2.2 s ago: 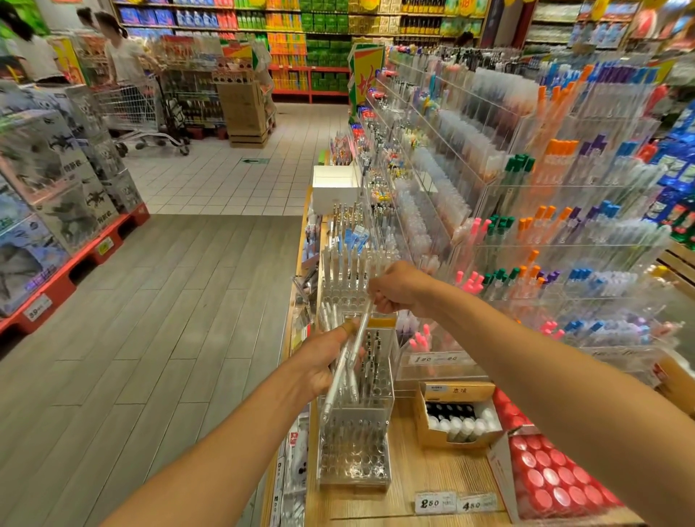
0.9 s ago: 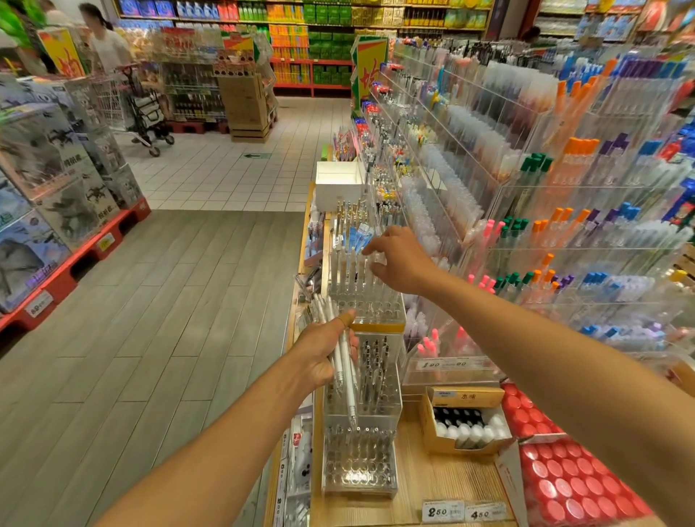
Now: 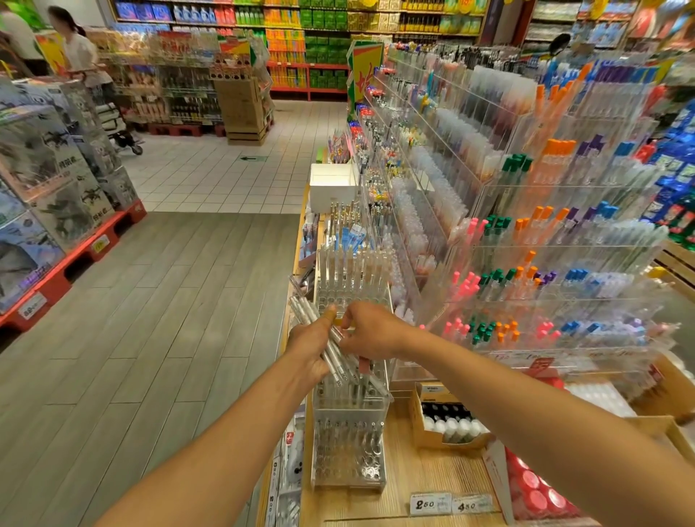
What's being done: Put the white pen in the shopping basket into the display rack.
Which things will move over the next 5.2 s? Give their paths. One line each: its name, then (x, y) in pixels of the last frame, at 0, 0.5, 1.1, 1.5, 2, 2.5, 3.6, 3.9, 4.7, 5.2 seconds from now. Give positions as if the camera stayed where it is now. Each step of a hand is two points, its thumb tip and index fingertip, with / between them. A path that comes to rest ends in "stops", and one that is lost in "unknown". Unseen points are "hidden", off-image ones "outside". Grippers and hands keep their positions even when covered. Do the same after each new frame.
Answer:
bunch of white pens: (324, 339) (317, 331) (311, 328) (313, 336) (314, 336) (314, 337) (308, 335) (306, 335) (307, 330) (303, 329)
white pen: (353, 353) (369, 311) (348, 251) (344, 264) hidden hidden hidden hidden hidden hidden
white pen: hidden hidden hidden hidden hidden (345, 272) (348, 250) (339, 265) hidden hidden
white pen: hidden hidden hidden hidden hidden hidden hidden (315, 313) (324, 287) (331, 268)
left hand: (339, 308)/(338, 323) (327, 305)/(331, 313) (328, 310)/(331, 315) (330, 318)/(337, 324) (332, 312)/(339, 314) (332, 312)/(338, 313) (329, 322)/(335, 321) (325, 321)/(336, 326) (329, 307)/(338, 316) (320, 307)/(329, 313)
right hand: (344, 347)/(347, 339) (353, 301)/(362, 309) (349, 240)/(356, 235) (344, 251)/(348, 238) (342, 259)/(346, 245) (342, 256)/(346, 249) (348, 218)/(348, 219) (341, 235)/(340, 234) (328, 254)/(330, 248) (337, 234)/(338, 239)

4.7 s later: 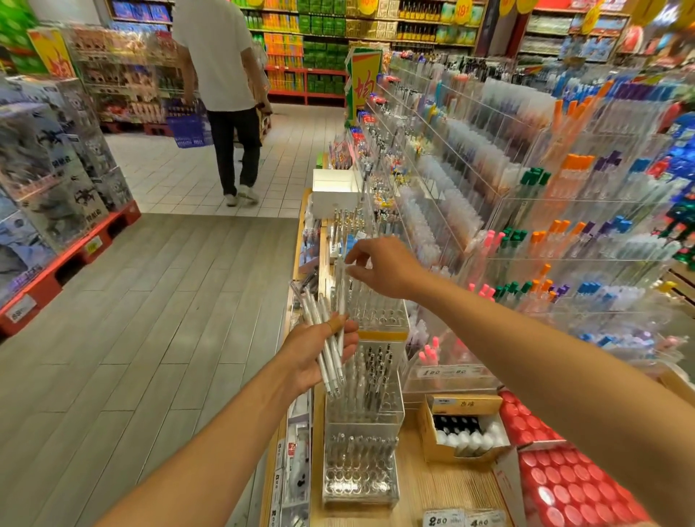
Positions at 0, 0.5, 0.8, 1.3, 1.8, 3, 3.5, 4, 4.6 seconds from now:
bunch of white pens: (325, 343) (320, 343) (317, 347) (320, 346) (321, 340) (313, 346) (309, 346) (316, 339) (343, 336)
white pen: (342, 299) (350, 280) (349, 271) (346, 286) hidden hidden hidden hidden hidden
white pen: hidden hidden hidden hidden (329, 309) (342, 260) (339, 282) hidden hidden
white pen: hidden hidden hidden hidden hidden hidden hidden (329, 326) (371, 295)
left hand: (347, 320)/(357, 329) (338, 320)/(347, 326) (335, 330)/(344, 336) (334, 323)/(342, 327) (339, 312)/(337, 309) (326, 323)/(334, 322) (320, 322)/(326, 327) (331, 311)/(337, 312) (358, 304)/(365, 312)
right hand: (347, 265)/(348, 259) (357, 245)/(358, 251) (352, 244)/(354, 243) (347, 267)/(348, 265) (329, 270)/(336, 272) (343, 228)/(352, 231) (337, 264)/(343, 258) (338, 265)/(337, 263) (390, 261)/(390, 266)

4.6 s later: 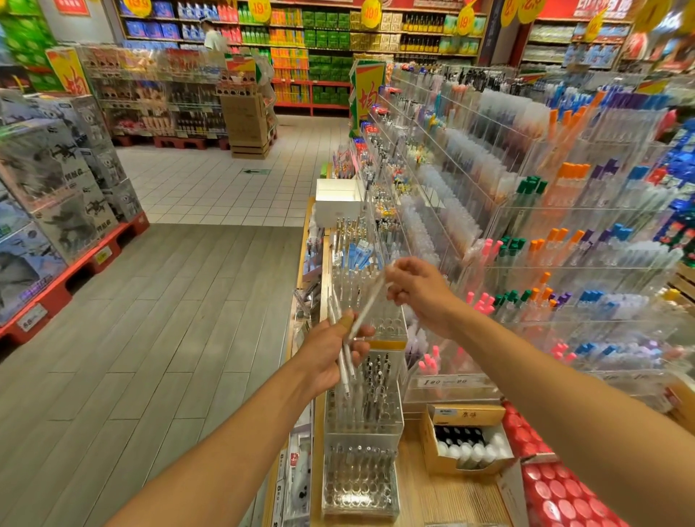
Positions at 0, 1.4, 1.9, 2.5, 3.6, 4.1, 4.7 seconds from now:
bunch of white pens: (340, 346) (356, 348) (357, 347) (360, 331) (368, 305) hidden hidden
white pen: (368, 304) (400, 309) hidden hidden hidden hidden hidden
white pen: hidden (368, 327) (392, 303) (399, 295) hidden hidden hidden
left hand: (355, 313)/(362, 321) (376, 318)/(384, 321) (373, 309)/(384, 323) (358, 307)/(361, 319) (384, 297)/(383, 301) (386, 305)/(382, 306) (383, 322)/(394, 339)
right hand: (387, 270)/(387, 275) (397, 297)/(405, 295) (409, 268)/(405, 268) (403, 272)/(397, 268) (395, 285)/(392, 282) (401, 293)/(394, 280) (483, 320)/(456, 328)

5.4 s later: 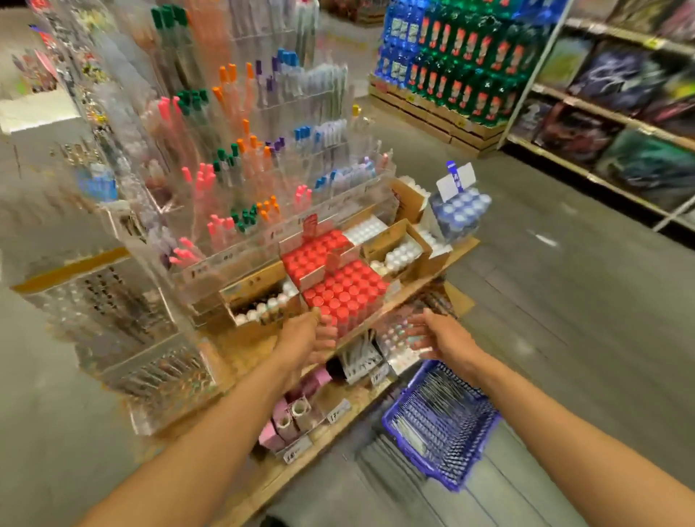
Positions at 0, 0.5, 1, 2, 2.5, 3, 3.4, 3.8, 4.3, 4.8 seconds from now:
white pen: hidden hidden hidden hidden (405, 419) (399, 417) (393, 416) (392, 416) (390, 419) (395, 424)
left hand: (315, 309)/(332, 323) (427, 402)/(440, 410) (389, 413)/(399, 419) (378, 397)/(382, 400) (384, 400)/(388, 403) (394, 402)/(398, 409) (383, 401)/(388, 405) (383, 402)/(388, 406) (387, 402)/(390, 405) (388, 405)/(394, 410)
right hand: (422, 310)/(405, 325) (496, 397)/(493, 403) (444, 431)/(442, 432) (410, 435)/(410, 429) (405, 423)/(408, 423) (397, 418)/(400, 418) (410, 433)/(413, 429) (405, 432)/(409, 433) (413, 420)/(412, 417) (405, 419)/(406, 422)

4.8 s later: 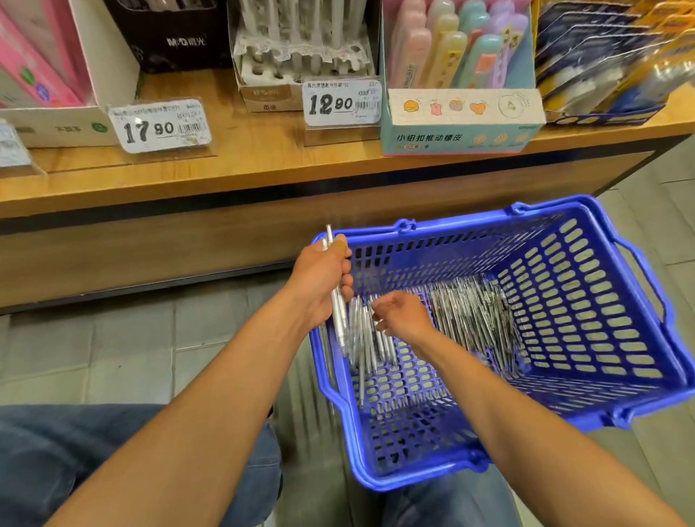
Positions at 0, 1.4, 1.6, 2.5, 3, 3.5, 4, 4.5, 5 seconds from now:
white pen: hidden hidden hidden (403, 303) (354, 292) hidden hidden hidden hidden
white pen: hidden hidden hidden hidden hidden (380, 328) (384, 328) (377, 277) hidden
bunch of white pens: (337, 293) (346, 285) (343, 282) (346, 288) (348, 290) (339, 282) (341, 286) (359, 295) (344, 284)
left hand: (343, 238)/(350, 254) (371, 232)/(370, 263) (362, 238)/(359, 251) (356, 241)/(362, 253) (367, 251)/(362, 256) (358, 251)/(358, 256) (359, 252)/(360, 258) (388, 243)/(382, 258) (360, 253)/(357, 255)
right hand: (376, 304)/(374, 309) (363, 252)/(363, 262) (381, 294)/(378, 299) (399, 304)/(399, 312) (359, 275)/(372, 293) (379, 336)/(386, 332) (382, 336)/(389, 341) (367, 294)/(378, 286) (387, 304)/(391, 313)

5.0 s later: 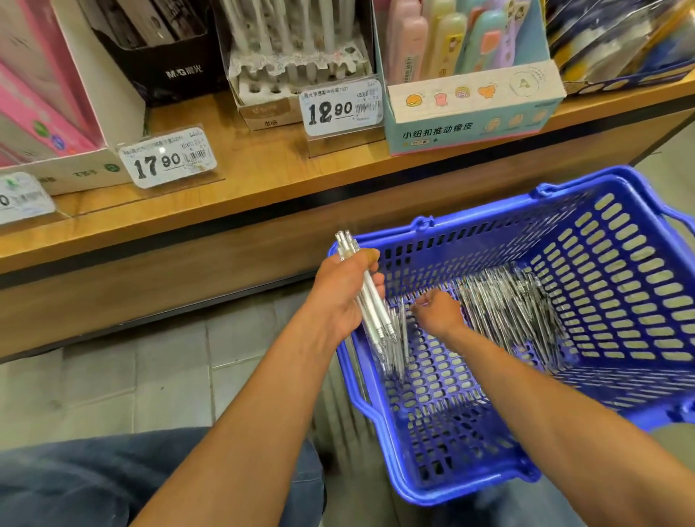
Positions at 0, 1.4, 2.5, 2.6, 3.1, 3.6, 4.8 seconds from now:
white pen: hidden hidden (416, 317) (418, 305) (373, 294) hidden hidden
white pen: hidden hidden (406, 349) (406, 349) (406, 349) (406, 349) (381, 295)
left hand: (378, 258)/(376, 261) (390, 254)/(381, 258) (385, 258)/(381, 258) (385, 256)/(380, 260) (390, 232)/(384, 252) (371, 252)/(371, 243) (393, 241)/(391, 253)
right hand: (414, 305)/(419, 314) (387, 283)/(394, 285) (409, 322)/(418, 322) (409, 308)/(420, 307) (367, 288)/(377, 284) (410, 335)/(417, 334) (366, 276)/(368, 264)

